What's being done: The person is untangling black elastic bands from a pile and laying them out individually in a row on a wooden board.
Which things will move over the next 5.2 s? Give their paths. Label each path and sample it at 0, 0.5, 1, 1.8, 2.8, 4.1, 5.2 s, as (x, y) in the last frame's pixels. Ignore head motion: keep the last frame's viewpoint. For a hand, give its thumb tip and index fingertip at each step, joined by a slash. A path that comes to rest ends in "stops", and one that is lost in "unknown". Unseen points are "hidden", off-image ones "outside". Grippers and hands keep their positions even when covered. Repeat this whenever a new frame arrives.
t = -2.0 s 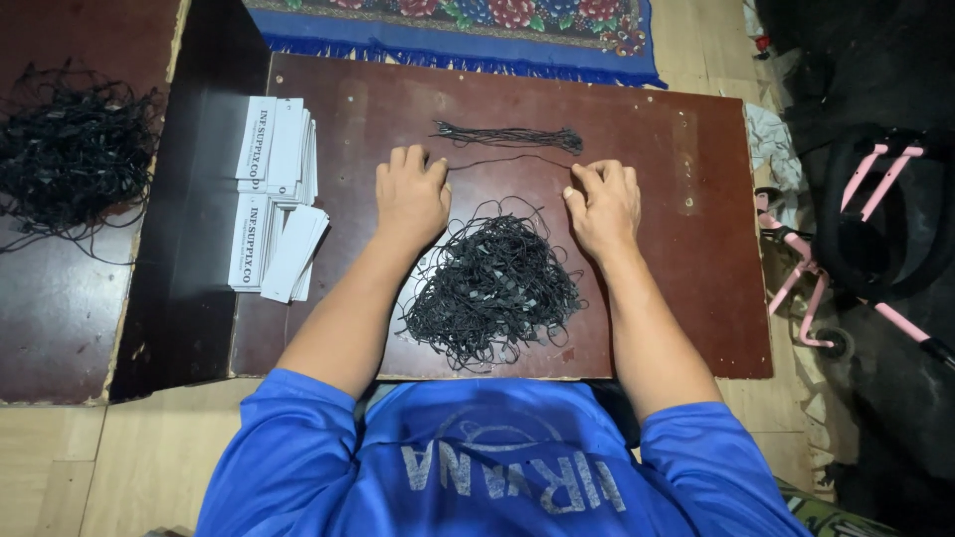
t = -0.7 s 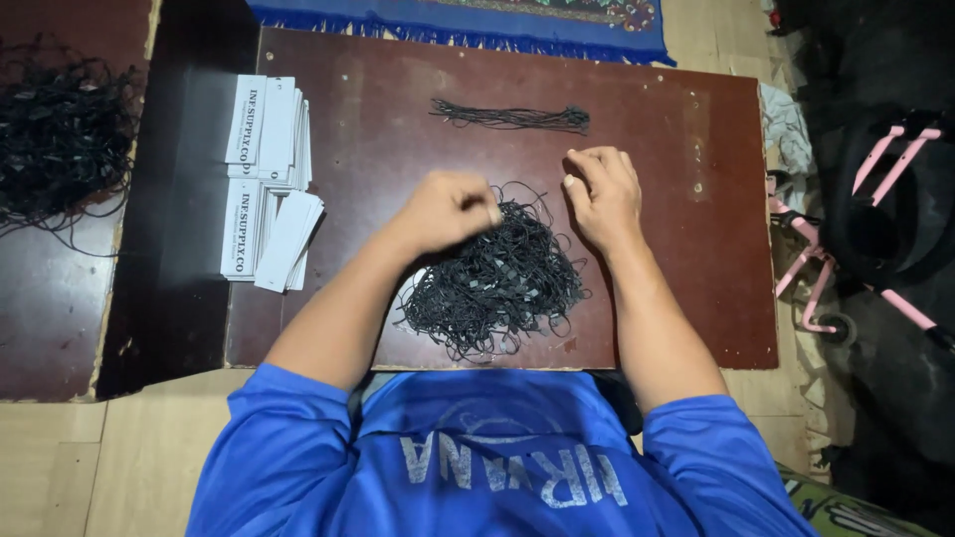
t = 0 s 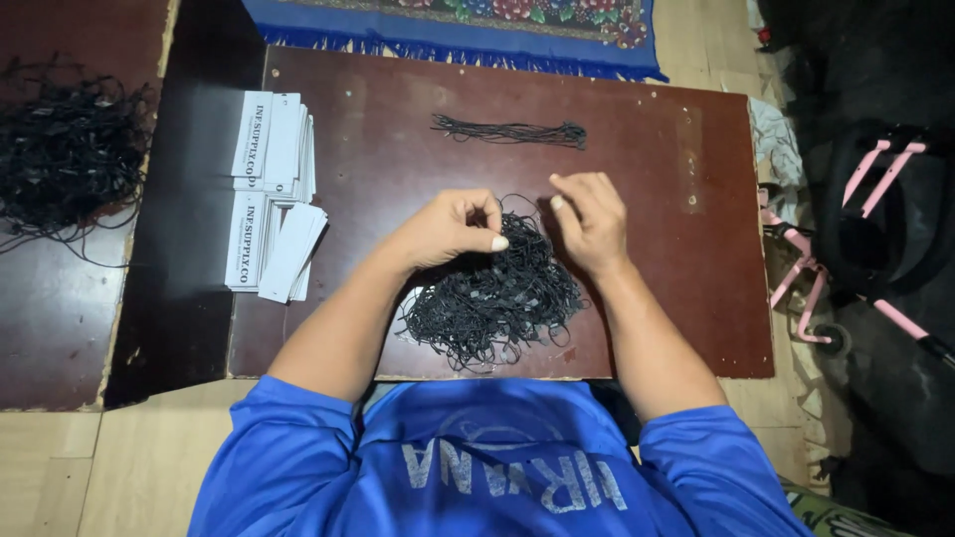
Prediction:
black elastic band: (494, 233) (510, 221) (525, 223) (516, 233) (528, 180) (517, 146) hidden
left hand: (504, 246)/(501, 231) (506, 236)/(515, 208) (522, 244)/(521, 239) (515, 224)/(516, 224) (466, 182)/(466, 182) (473, 186)/(450, 144) (496, 204)/(508, 190)
right hand: (557, 197)/(551, 181) (510, 240)/(506, 231) (531, 223)/(532, 224) (512, 243)/(515, 215) (592, 176)/(588, 170) (566, 189)/(583, 159) (551, 198)/(543, 187)

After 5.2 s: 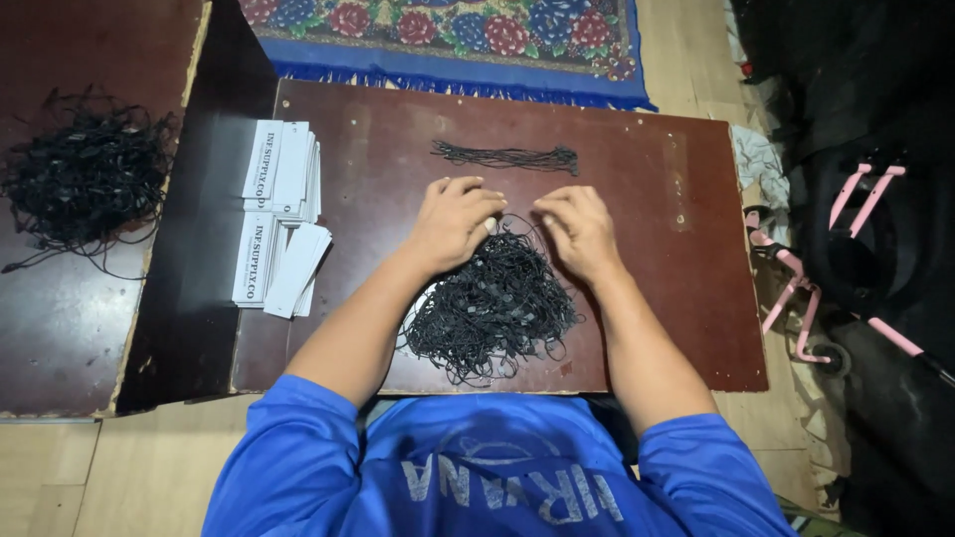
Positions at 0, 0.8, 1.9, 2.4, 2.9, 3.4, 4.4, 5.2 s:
left hand: (493, 223)/(504, 209) (521, 214)/(507, 184) (459, 184)/(445, 191) (427, 176)/(430, 167) (476, 205)/(470, 179) (481, 212)/(458, 177) (508, 220)/(502, 182) (499, 271)/(496, 260)
right hand: (545, 217)/(537, 207) (514, 228)/(525, 224) (576, 198)/(576, 192) (587, 200)/(580, 184) (573, 210)/(568, 198) (570, 211)/(569, 198) (542, 215)/(542, 190) (521, 240)/(519, 240)

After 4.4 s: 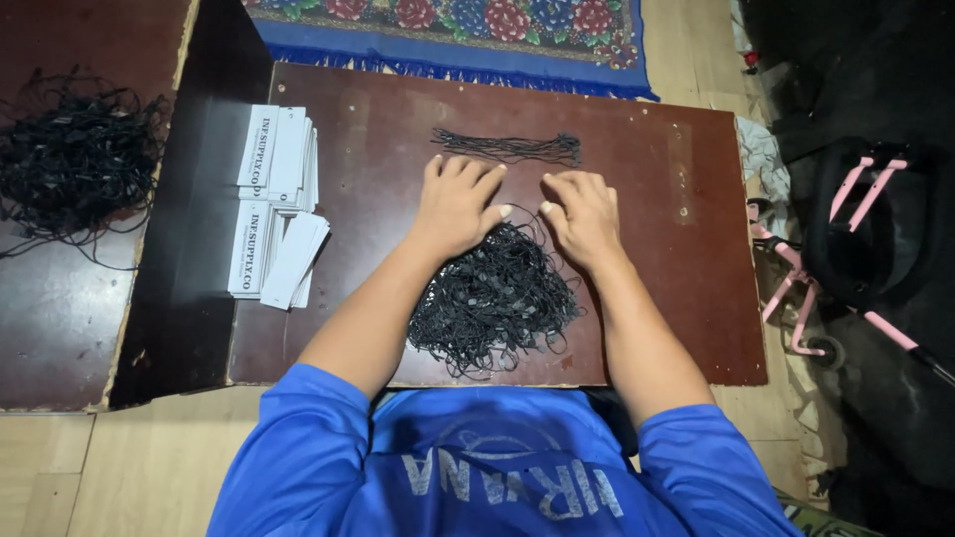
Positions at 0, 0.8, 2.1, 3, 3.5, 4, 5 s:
black elastic band: hidden (512, 234) (557, 208) (514, 181) (509, 185) (510, 185) (511, 166)
left hand: (509, 211)/(504, 172) (500, 263)/(497, 252) (517, 238)/(519, 244) (455, 177)/(440, 180) (438, 180)/(442, 173) (450, 198)/(443, 195) (468, 188)/(440, 153)
right hand: (544, 206)/(545, 181) (523, 232)/(521, 233) (601, 190)/(602, 189) (577, 189)/(579, 186) (594, 196)/(586, 187) (582, 204)/(572, 203) (564, 204)/(576, 179)

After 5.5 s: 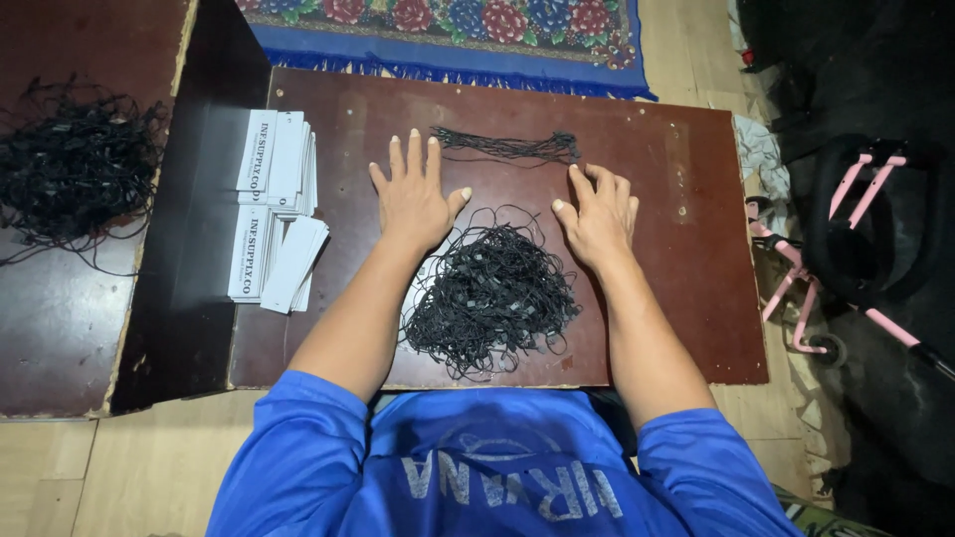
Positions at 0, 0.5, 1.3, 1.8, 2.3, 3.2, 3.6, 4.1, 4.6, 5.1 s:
black elastic band: hidden hidden hidden (495, 260) (533, 230) (533, 231) (552, 219) (544, 220) (522, 192) (510, 188)
left hand: (469, 189)/(433, 145) (488, 212)/(478, 173) (475, 189)/(480, 179) (481, 205)/(487, 199) (525, 252)/(532, 250) (539, 266)/(548, 222) (502, 213)/(506, 215) (526, 256)/(526, 258) (469, 196)/(469, 196) (450, 186)/(444, 180)
right hand: (557, 206)/(573, 173) (545, 212)/(550, 183) (531, 229)/(528, 224) (498, 261)/(497, 264) (548, 227)/(544, 222) (542, 225)/(537, 220) (587, 196)/(582, 188) (559, 207)/(555, 197) (579, 194)/(579, 189) (570, 195)/(570, 187)

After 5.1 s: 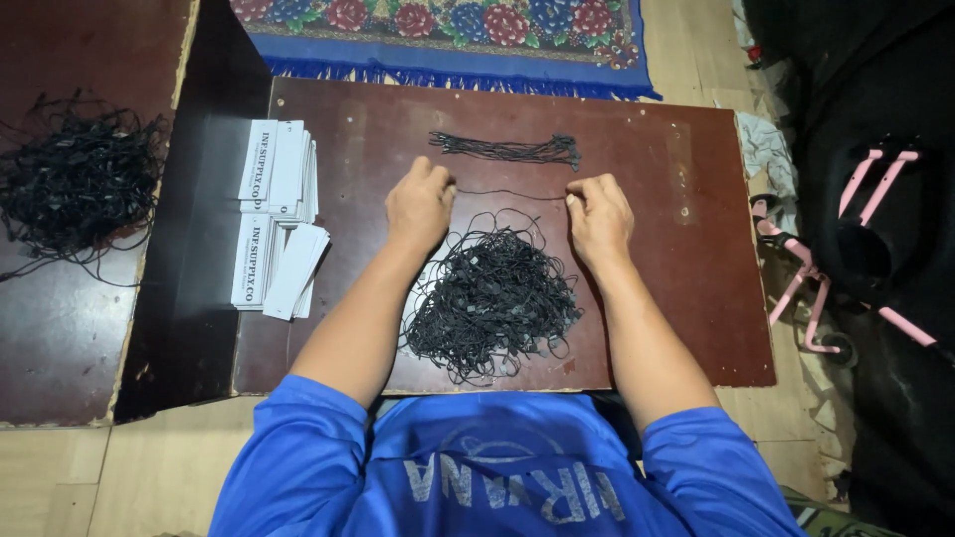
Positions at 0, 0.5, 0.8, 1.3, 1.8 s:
black elastic band: (510, 192) (513, 192) (512, 187) (509, 172) hidden
left hand: (451, 191)/(445, 185) (454, 203)/(446, 201) (454, 204)/(443, 194) (454, 195)/(442, 168) (490, 203)/(482, 167)
right hand: (571, 198)/(571, 190) (579, 209)/(570, 205) (572, 206)/(572, 194) (558, 207)/(574, 178) (539, 209)/(545, 175)

